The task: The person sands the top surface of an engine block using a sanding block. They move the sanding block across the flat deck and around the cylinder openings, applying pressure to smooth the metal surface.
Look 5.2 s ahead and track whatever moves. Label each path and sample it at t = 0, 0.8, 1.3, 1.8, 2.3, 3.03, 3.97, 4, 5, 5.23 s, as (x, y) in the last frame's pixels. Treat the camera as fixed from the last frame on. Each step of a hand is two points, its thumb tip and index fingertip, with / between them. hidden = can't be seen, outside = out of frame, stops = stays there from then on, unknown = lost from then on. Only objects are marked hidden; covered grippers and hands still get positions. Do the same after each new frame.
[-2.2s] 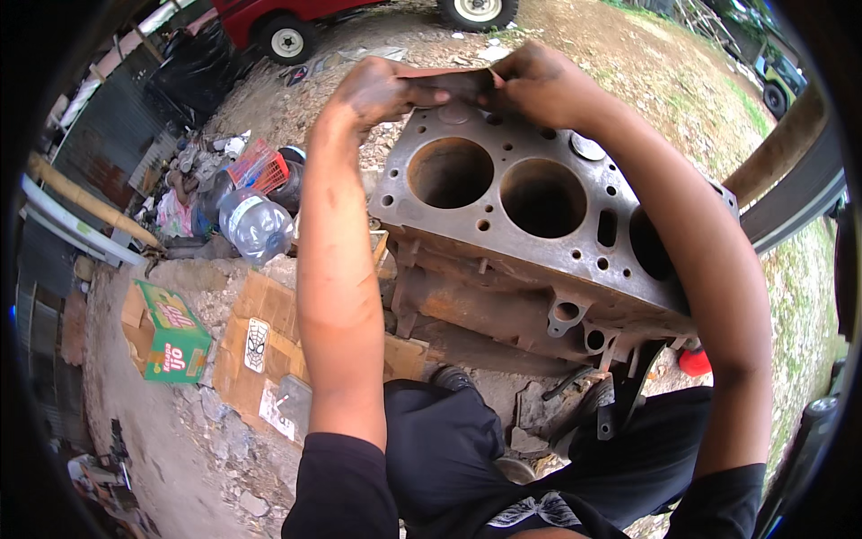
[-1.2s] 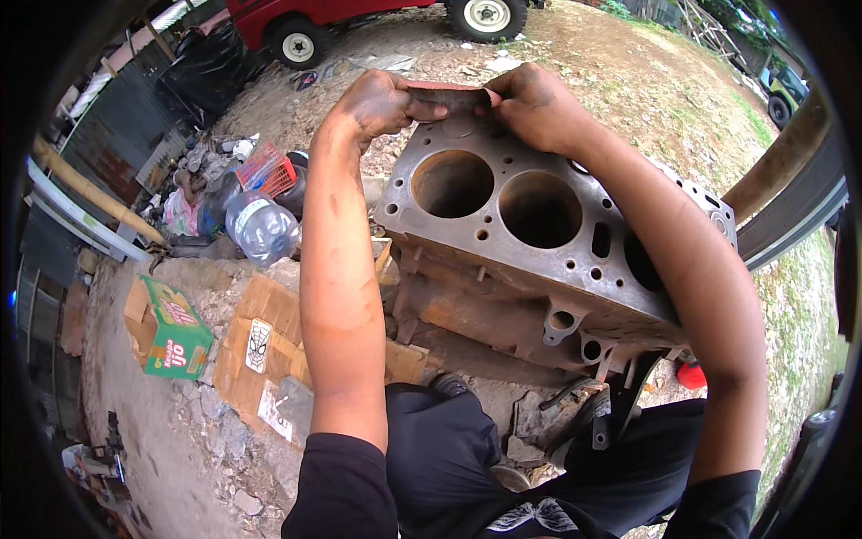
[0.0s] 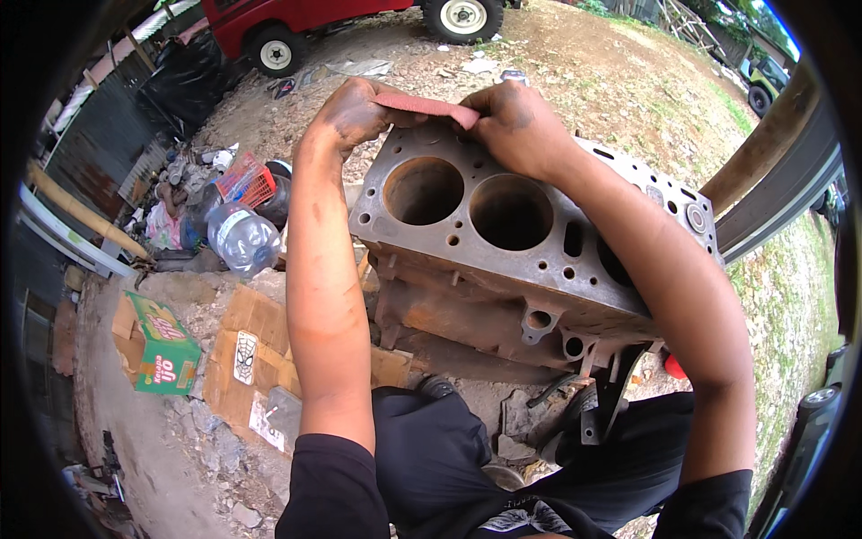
folded reddish sandpaper: (427, 110) (462, 49) (486, 44) (466, 49) (461, 53) (452, 87) (433, 100) (433, 100) (427, 96) (424, 100)
left hand: (422, 120)/(424, 108) (406, 77)/(408, 74) (401, 67)/(405, 60) (369, 52)/(380, 48) (403, 63)/(402, 49) (421, 98)/(422, 84) (418, 116)/(416, 105) (418, 114)/(415, 103) (416, 127)/(409, 116) (411, 131)/(405, 120)
right hand: (463, 117)/(461, 116) (482, 73)/(478, 77) (489, 65)/(501, 81) (488, 68)/(504, 89) (477, 72)/(480, 83) (453, 105)/(457, 77) (440, 108)/(433, 90) (438, 107)/(431, 88) (440, 103)/(426, 91) (433, 106)/(421, 88)

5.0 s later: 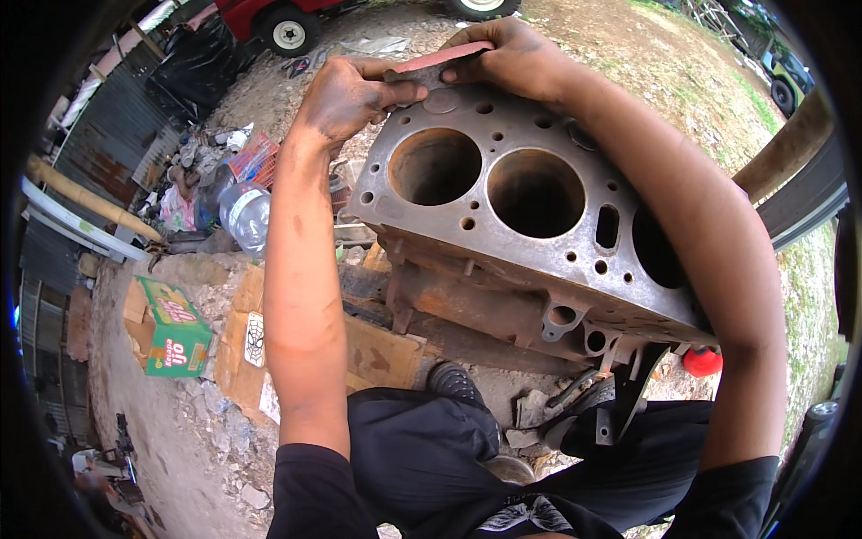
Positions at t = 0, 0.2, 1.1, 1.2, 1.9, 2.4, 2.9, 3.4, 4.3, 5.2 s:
left hand: (423, 98)/(417, 87) (418, 102)/(412, 91) (430, 89)/(420, 77) (426, 90)/(415, 75) (429, 89)/(424, 79) (428, 91)/(424, 75) (431, 97)/(420, 82) (425, 99)/(419, 83) (421, 90)/(420, 69) (421, 100)/(415, 77)
right hand: (451, 72)/(435, 60) (442, 76)/(430, 57) (453, 71)/(442, 62) (455, 71)/(441, 63) (471, 81)/(433, 72) (463, 75)/(436, 63) (459, 73)/(444, 59) (456, 71)/(445, 55) (449, 71)/(435, 60) (446, 76)/(433, 69)

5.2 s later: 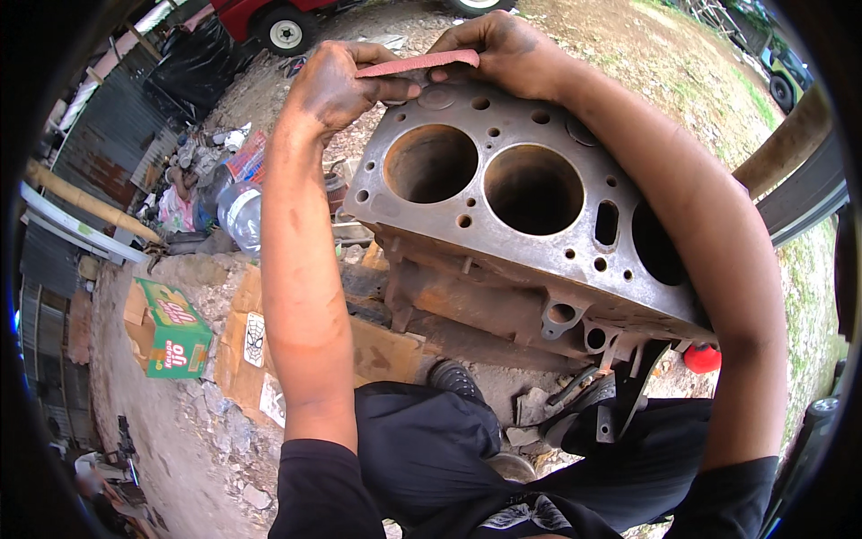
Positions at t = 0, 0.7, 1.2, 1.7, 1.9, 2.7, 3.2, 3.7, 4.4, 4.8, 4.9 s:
folded reddish sandpaper: (420, 67) (419, 67) (423, 66) (426, 66) (412, 78) (462, 17) (437, 38) (409, 44) (444, 106) (438, 104) (461, 114)
left hand: (414, 98)/(408, 76) (417, 90)/(412, 71) (414, 90)/(414, 72) (416, 94)/(417, 70) (414, 107)/(409, 82) (369, 51)/(375, 52) (412, 29)/(410, 37) (385, 32)/(412, 47) (392, 23)/(437, 54) (384, 25)/(434, 46) (383, 28)/(431, 47)
right hand: (439, 74)/(426, 67) (438, 73)/(432, 70) (448, 76)/(435, 69) (450, 76)/(439, 69) (437, 79)/(426, 73) (475, 21)/(478, 12) (446, 29)/(450, 19) (426, 67)/(410, 34) (479, 132)/(454, 109) (468, 131)/(454, 111) (492, 136)/(473, 117)

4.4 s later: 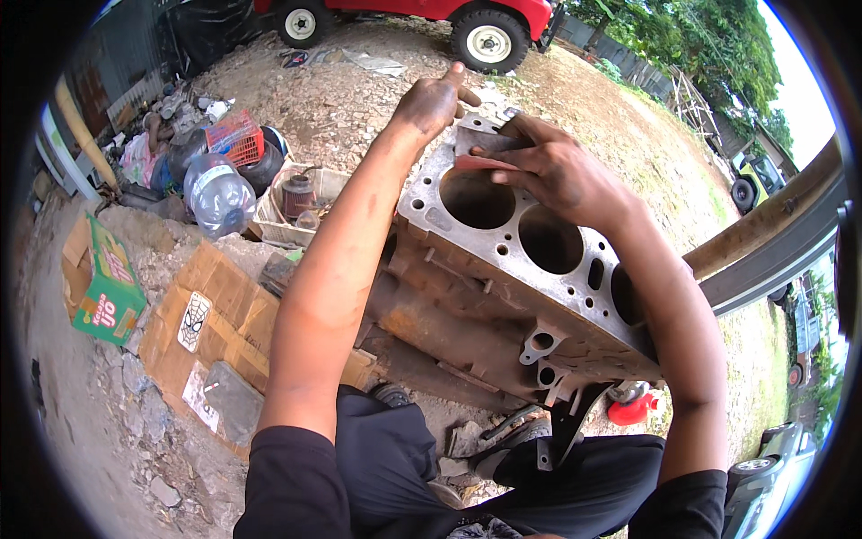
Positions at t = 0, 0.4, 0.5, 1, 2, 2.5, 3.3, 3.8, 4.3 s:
folded reddish sandpaper: (482, 152) (477, 149) (494, 164) (508, 165) (519, 115) (487, 129) (472, 152) (477, 140) (471, 137)
left hand: (457, 63)/(476, 104) (446, 62)/(475, 96) (444, 63)/(472, 96) (435, 67)/(440, 111) (439, 112)/(427, 131) (438, 133)/(446, 146) (433, 141)/(447, 145) stops
right hand: (505, 182)/(487, 157) (497, 179)/(486, 159) (515, 189)/(501, 169) (524, 191)/(505, 168) (513, 129)/(519, 111) (481, 150)/(474, 139) (487, 175)/(500, 172) (481, 161)/(494, 165) (475, 156)/(489, 164)

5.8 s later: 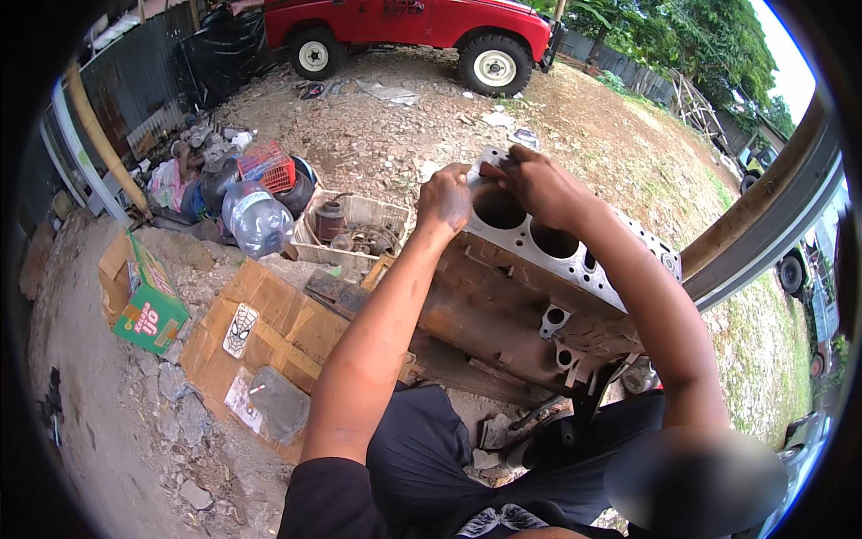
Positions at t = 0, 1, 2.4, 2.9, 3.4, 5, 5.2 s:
folded reddish sandpaper: (496, 167) (559, 128) (521, 148) (516, 125) (456, 141) (458, 155) (463, 151)
left hand: (463, 174)/(470, 170) (451, 174)/(461, 178) (460, 177)/(452, 189) (505, 132)/(493, 130) (475, 150)/(456, 142) (476, 166)/(453, 164) (488, 166)/(457, 155)
right hand: (505, 180)/(503, 177) (555, 130)/(547, 140) (522, 157)/(527, 159) (530, 152)/(521, 116) (566, 119)/(555, 106) (539, 133)/(527, 116) (526, 132)/(517, 116)

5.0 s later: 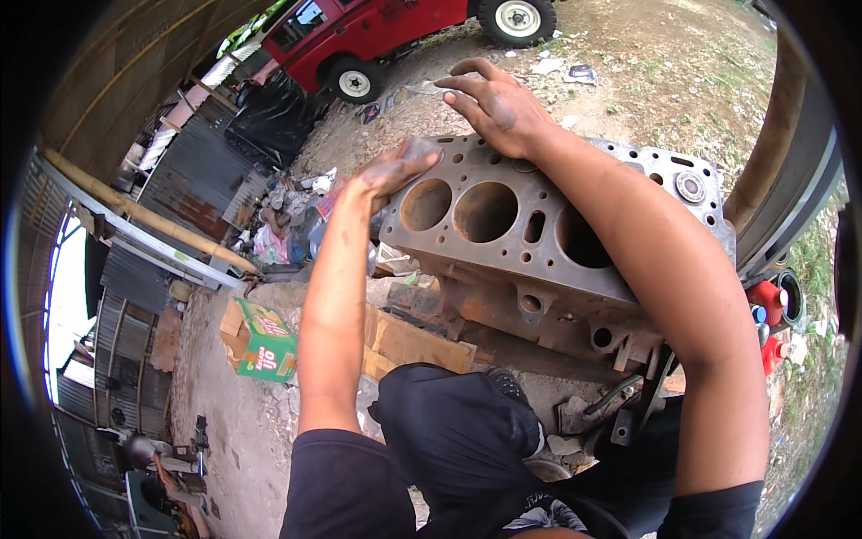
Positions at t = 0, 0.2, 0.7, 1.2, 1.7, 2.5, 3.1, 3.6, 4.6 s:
folded reddish sandpaper: (420, 150) (422, 143) (430, 133) (429, 127) (423, 129) (417, 130) (415, 145) (414, 144) (410, 139)
left hand: (434, 154)/(429, 156) (443, 149)/(430, 145) (449, 138)/(417, 134) (454, 134)/(413, 127) (443, 136)/(424, 135) (440, 132)/(429, 136) (434, 147)/(403, 139) (435, 144)/(423, 146) (435, 142)/(424, 142)

